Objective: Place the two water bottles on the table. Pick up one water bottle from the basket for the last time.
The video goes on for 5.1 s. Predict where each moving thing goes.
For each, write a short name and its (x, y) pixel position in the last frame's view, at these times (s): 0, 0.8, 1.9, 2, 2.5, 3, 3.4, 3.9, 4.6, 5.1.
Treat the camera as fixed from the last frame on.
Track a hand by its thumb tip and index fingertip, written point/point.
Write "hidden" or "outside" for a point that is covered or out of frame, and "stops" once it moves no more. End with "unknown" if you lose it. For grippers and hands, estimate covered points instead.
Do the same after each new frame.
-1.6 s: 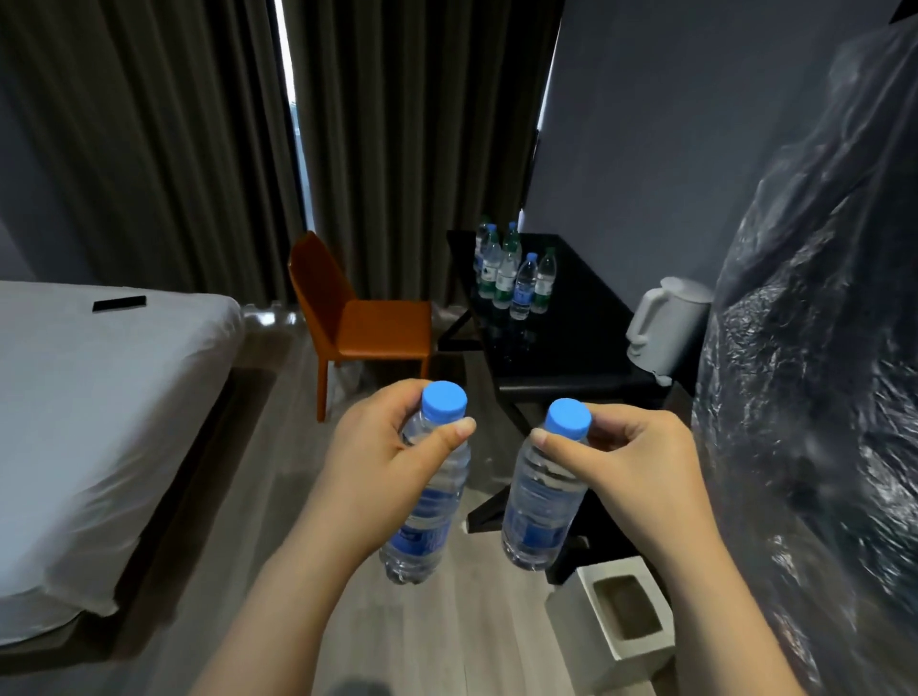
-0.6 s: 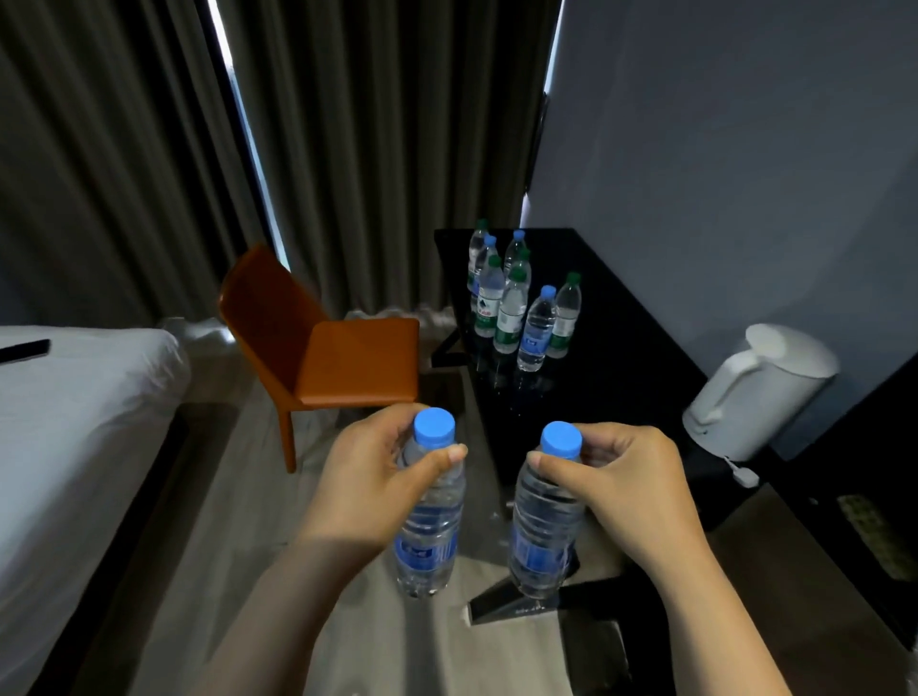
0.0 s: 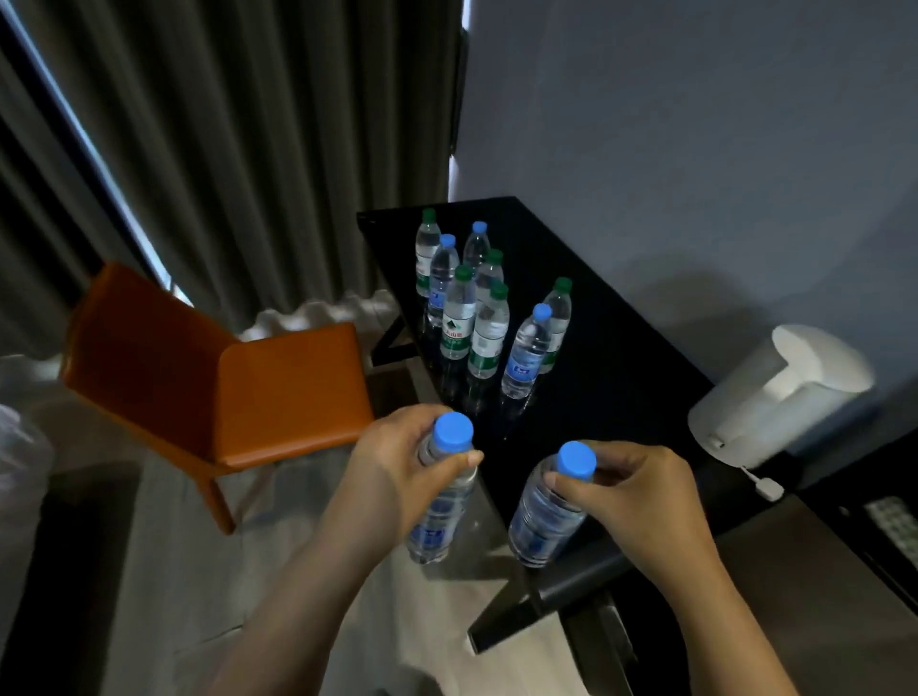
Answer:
blue-capped water bottle: (440, 495) (477, 373) (492, 368) (494, 368) (495, 367) (500, 366) (500, 366) (500, 366) hidden hidden
blue-capped water bottle: (549, 508) (549, 400) (534, 372) (532, 369) (537, 384) (542, 390) (542, 390) (542, 390) hidden hidden
left hand: (480, 457)/(468, 432) (499, 339)/(496, 331) (504, 335)/(509, 321) (504, 335)/(510, 321) (507, 335)/(510, 321) (509, 326)/(518, 315) (513, 342)/(536, 331) (522, 595)/(571, 604) outside unknown
right hand: (548, 486)/(558, 451) (550, 373)/(554, 353) (536, 353)/(544, 329) (535, 353)/(543, 325) (540, 367)/(553, 354) (536, 389)/(551, 389) (508, 425)/(548, 430) outside unknown

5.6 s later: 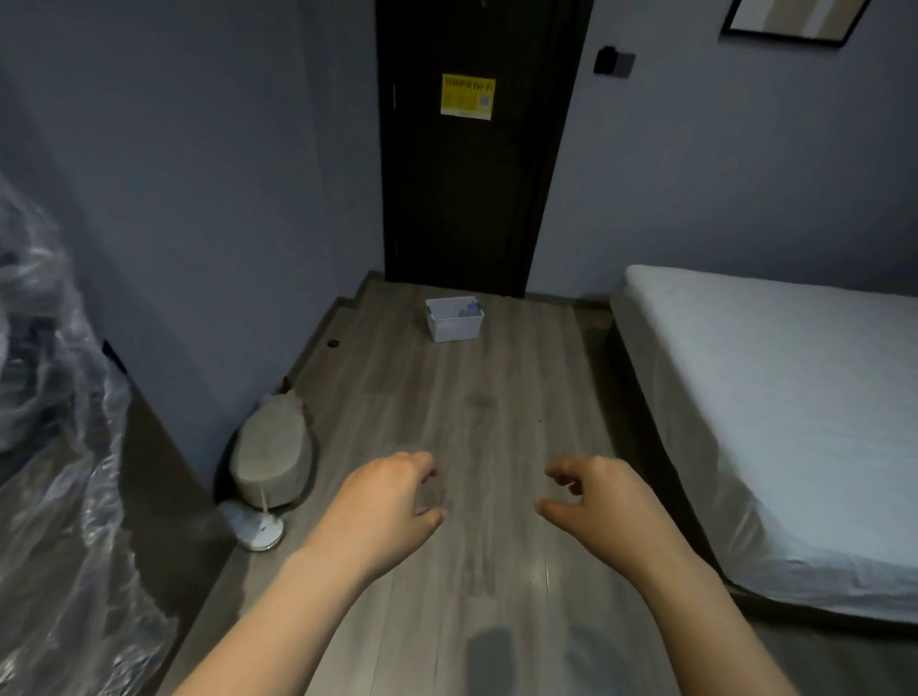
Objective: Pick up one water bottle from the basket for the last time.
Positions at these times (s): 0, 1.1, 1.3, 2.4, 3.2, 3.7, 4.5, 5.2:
blue-capped water bottle: (469, 311) (469, 311) (469, 311) (469, 311) (469, 311) (469, 311) (465, 313) (465, 273)
left hand: (449, 501)/(440, 464) (448, 250)/(446, 244) (460, 228)/(458, 223) (467, 184)/(466, 183) (465, 203)/(459, 205) (454, 272)/(449, 273) (443, 304)/(440, 303) (440, 266)/(436, 267)
right hand: (534, 501)/(541, 460) (485, 266)/(491, 259) (495, 241)/(500, 236) (491, 199)/(492, 198) (492, 213)/(492, 216) (474, 275)/(475, 276) (467, 303)/(468, 303) (463, 267)/(464, 261)

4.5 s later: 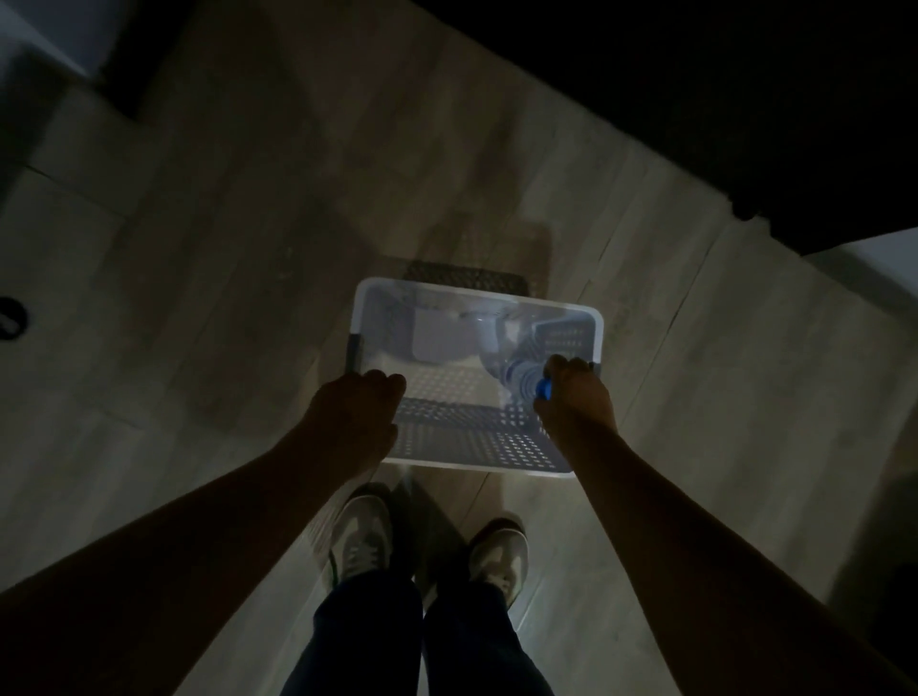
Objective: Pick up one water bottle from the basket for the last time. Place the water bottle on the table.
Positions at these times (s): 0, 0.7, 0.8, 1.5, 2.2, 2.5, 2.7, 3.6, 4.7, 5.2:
blue-capped water bottle: (524, 379) (573, 502) (619, 574) hidden hidden hidden hidden hidden hidden hidden
left hand: (402, 419)/(399, 383) (286, 537)/(288, 438) (195, 653)/(210, 492) unknown
right hand: (541, 386)/(549, 371) (556, 599)/(611, 531) outside/(735, 687) unknown

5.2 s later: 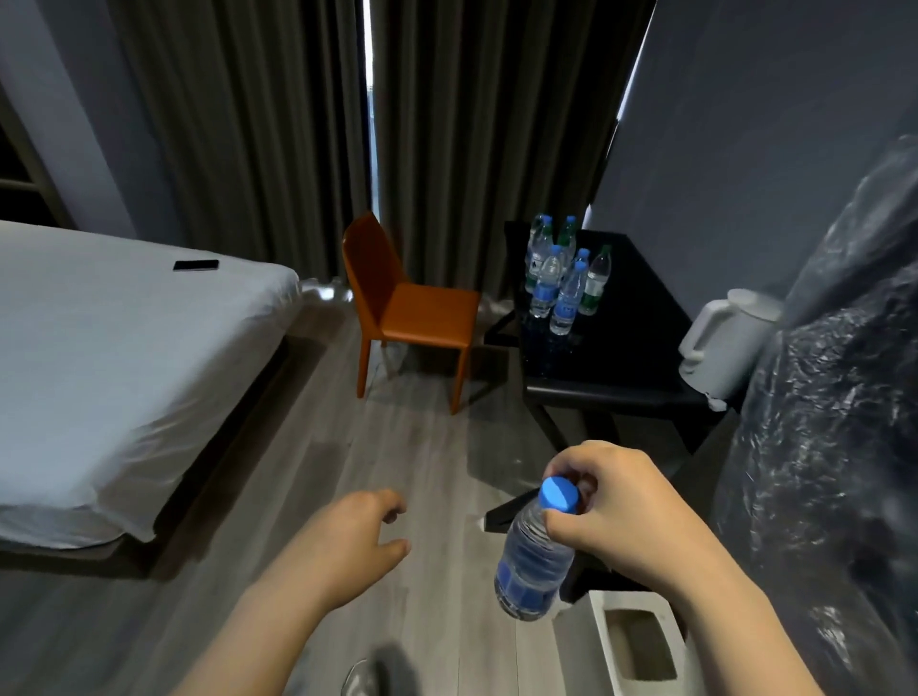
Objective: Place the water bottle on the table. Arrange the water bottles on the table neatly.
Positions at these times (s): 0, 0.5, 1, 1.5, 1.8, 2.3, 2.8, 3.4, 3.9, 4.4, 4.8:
blue-capped water bottle: (535, 554) (472, 365) (501, 317) (535, 302) (541, 296) (548, 296) (557, 299) stops
left hand: (415, 535)/(413, 500) (404, 363)/(407, 349) (442, 307)/(445, 298) (479, 273)/(480, 270) (487, 266)/(490, 267) (507, 265)/(512, 265) (515, 265)/(520, 265) (519, 261)/(526, 260) (509, 238)/(513, 237) (496, 215)/(503, 213) (500, 211)/(508, 211)
right hand: (539, 519)/(540, 488) (482, 351)/(486, 336) (508, 305)/(514, 296) (539, 296)/(545, 285) (545, 292)/(551, 284) (555, 292)/(560, 285) (563, 295)/(570, 289) (560, 262)/(566, 258) (546, 233)/(549, 233) (525, 215)/(528, 214) (535, 219)/(538, 217)

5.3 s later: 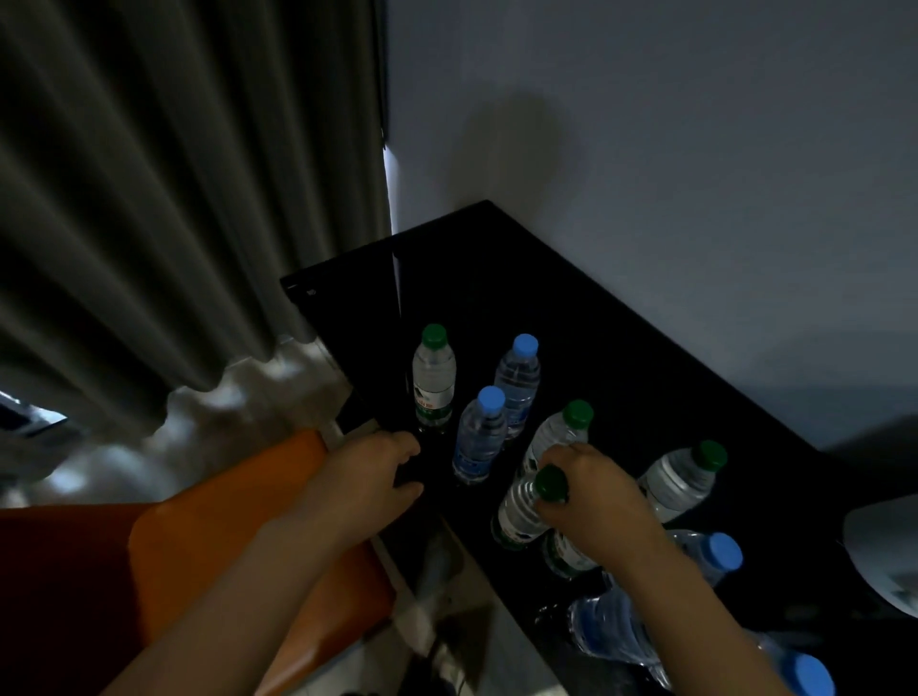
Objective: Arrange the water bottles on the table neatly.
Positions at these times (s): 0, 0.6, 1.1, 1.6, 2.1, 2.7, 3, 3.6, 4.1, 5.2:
green-capped water bottle: (433, 377) (433, 377) (434, 381) (422, 403) (427, 364) (500, 214) (552, 152) (538, 131) (499, 143) (502, 175)
green-capped water bottle: (526, 508) (528, 507) (528, 507) (534, 508) (550, 439) (692, 256) (747, 169) (636, 157) (555, 157) (530, 181)
left hand: (425, 477)/(424, 435) (429, 373)/(426, 327) (433, 361)/(441, 347) (432, 380)/(437, 364) (440, 326)/(451, 300) (532, 119)/(554, 79) (605, 8)/outside (572, 33)/(584, 11) (512, 96)/(516, 86) (510, 148)/(513, 141)
right hand: (536, 494)/(542, 475) (535, 495)/(535, 468) (537, 492)/(539, 476) (538, 494)/(547, 482) (575, 393)/(583, 366) (760, 128)/(778, 112) outside (668, 38)/(681, 37) (563, 91)/(576, 87) (534, 139)/(537, 138)

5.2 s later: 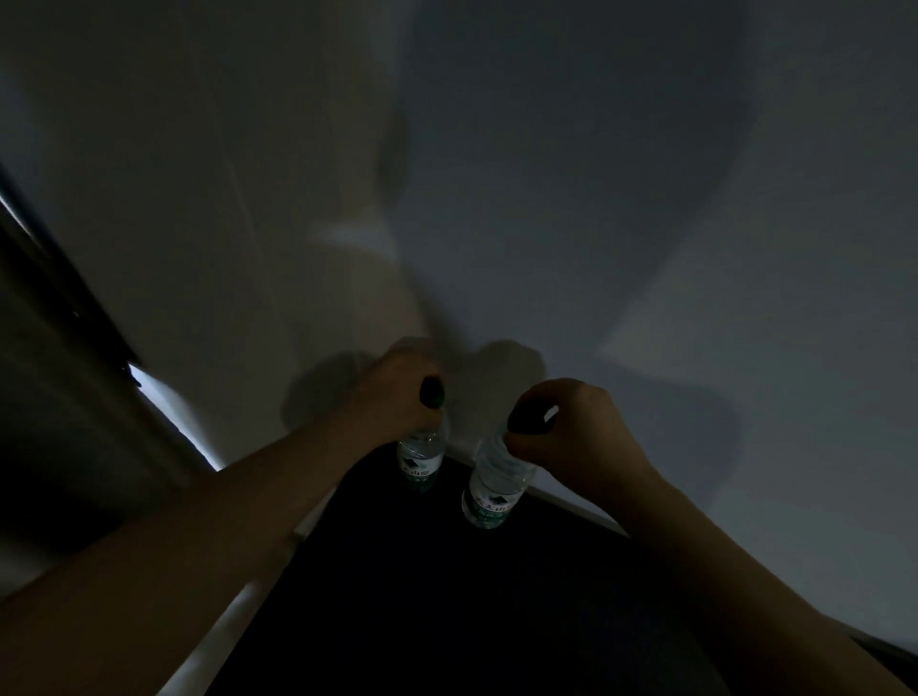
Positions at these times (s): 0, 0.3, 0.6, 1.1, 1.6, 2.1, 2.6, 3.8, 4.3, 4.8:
green-capped water bottle: (502, 471) (496, 462) (480, 450) (474, 450) (474, 453) (474, 445) stops
left hand: (437, 417)/(433, 394) (439, 420)/(431, 394) (435, 418)/(427, 395) (438, 415)/(435, 390) (438, 416)/(431, 392) (434, 412)/(426, 378) (596, 611)/(582, 546) unknown
right hand: (512, 435)/(513, 426) (502, 424)/(504, 415) (489, 416)/(491, 407) (479, 412)/(489, 406) (482, 421)/(495, 412) (522, 480)/(529, 445) (688, 658)/(681, 599) unknown

